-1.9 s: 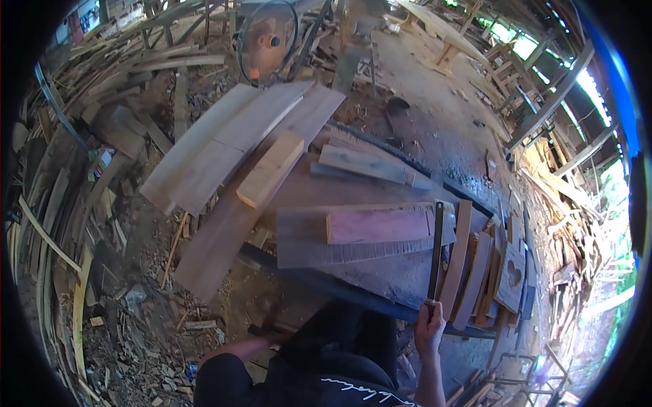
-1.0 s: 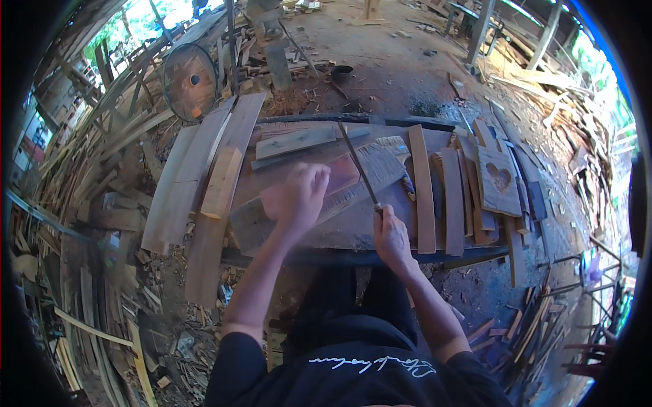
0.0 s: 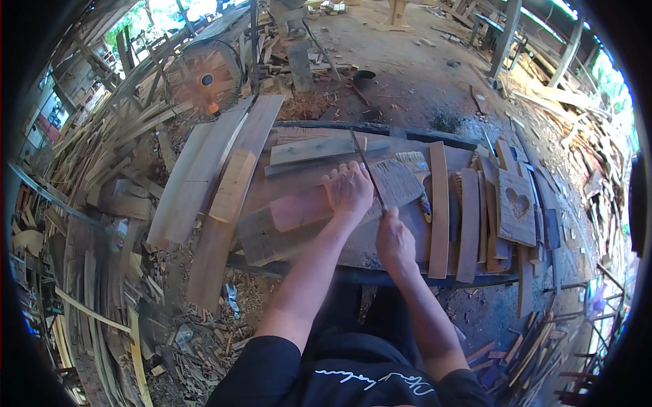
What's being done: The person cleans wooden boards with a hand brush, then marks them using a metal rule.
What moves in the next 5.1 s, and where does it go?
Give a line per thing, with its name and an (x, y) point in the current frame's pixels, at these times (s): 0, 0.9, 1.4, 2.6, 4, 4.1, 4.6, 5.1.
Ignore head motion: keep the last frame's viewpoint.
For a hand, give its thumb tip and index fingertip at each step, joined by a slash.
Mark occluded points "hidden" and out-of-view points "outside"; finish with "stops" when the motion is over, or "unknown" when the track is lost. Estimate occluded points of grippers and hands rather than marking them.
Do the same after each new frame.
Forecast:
narrow hand saw: (370, 175) (375, 191) (374, 185) (373, 190) (373, 185) (376, 207) (373, 186) (373, 170)
pinkish wooden block: (320, 202) (318, 206) (313, 200) (310, 197) (311, 197) (308, 197) (309, 195) (326, 196)
right hand: (386, 221)/(392, 224) (392, 236)/(394, 234) (389, 233)/(391, 229) (385, 238)/(387, 235) (384, 227)/(387, 225) (384, 242)/(387, 241) (384, 231)/(386, 231) (389, 219)/(391, 215)

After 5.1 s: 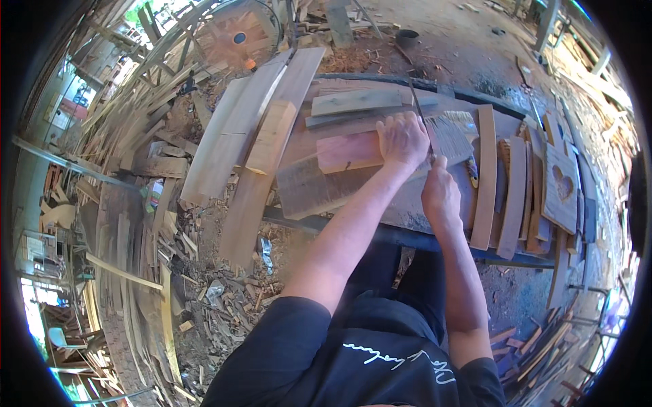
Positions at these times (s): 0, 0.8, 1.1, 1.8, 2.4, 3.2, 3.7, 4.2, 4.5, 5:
narrow hand saw: (423, 124) (426, 125) (423, 114) (427, 129) (425, 143) (425, 151) (426, 144) (423, 128) (425, 135) (424, 128)
right hand: (437, 178)/(439, 173) (440, 178)/(443, 175) (438, 172)/(441, 168) (440, 185)/(443, 181) (437, 189)/(439, 186) (432, 201)/(434, 199) (431, 194)/(434, 193) (430, 180)/(434, 180) (431, 189)/(435, 187) (432, 182)/(434, 179)

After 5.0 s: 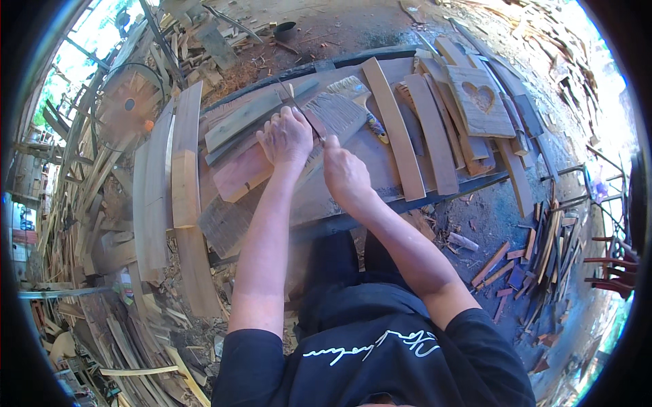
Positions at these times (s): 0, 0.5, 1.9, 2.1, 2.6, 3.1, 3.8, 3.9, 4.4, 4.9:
narrow hand saw: (304, 116) (315, 137) (302, 115) (316, 138) (302, 119) (304, 123) (302, 119) (312, 136) (315, 141) (302, 118)
right hand: (335, 162)/(337, 158) (343, 179)/(346, 174) (332, 159)/(335, 155) (342, 176)/(345, 174) (333, 160)/(336, 158) (333, 164)/(336, 160) (332, 160)/(335, 156) (339, 173)/(341, 169) (342, 174)/(342, 170) (330, 156)/(334, 157)

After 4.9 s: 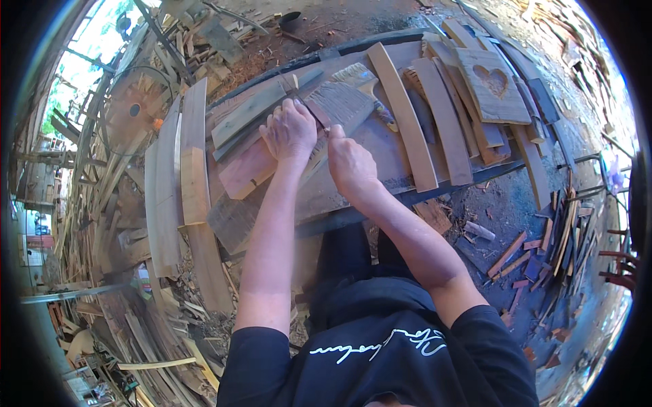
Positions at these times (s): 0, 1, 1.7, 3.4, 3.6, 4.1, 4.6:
narrow hand saw: (307, 110) (315, 122) (403, 202) (323, 130) (335, 154) (315, 122) (382, 191)
left hand: (295, 104)/(291, 112) (298, 104)/(295, 112) (313, 107)/(297, 108) (319, 148)/(297, 122) (315, 149)/(291, 124) (315, 146)/(290, 120) (317, 138)/(289, 114)
right hand: (338, 147)/(343, 148) (342, 161)/(345, 159) (425, 252)/(434, 251) (349, 170)/(357, 168) (356, 185)/(362, 184) (348, 171)/(356, 170) (410, 232)/(418, 230)

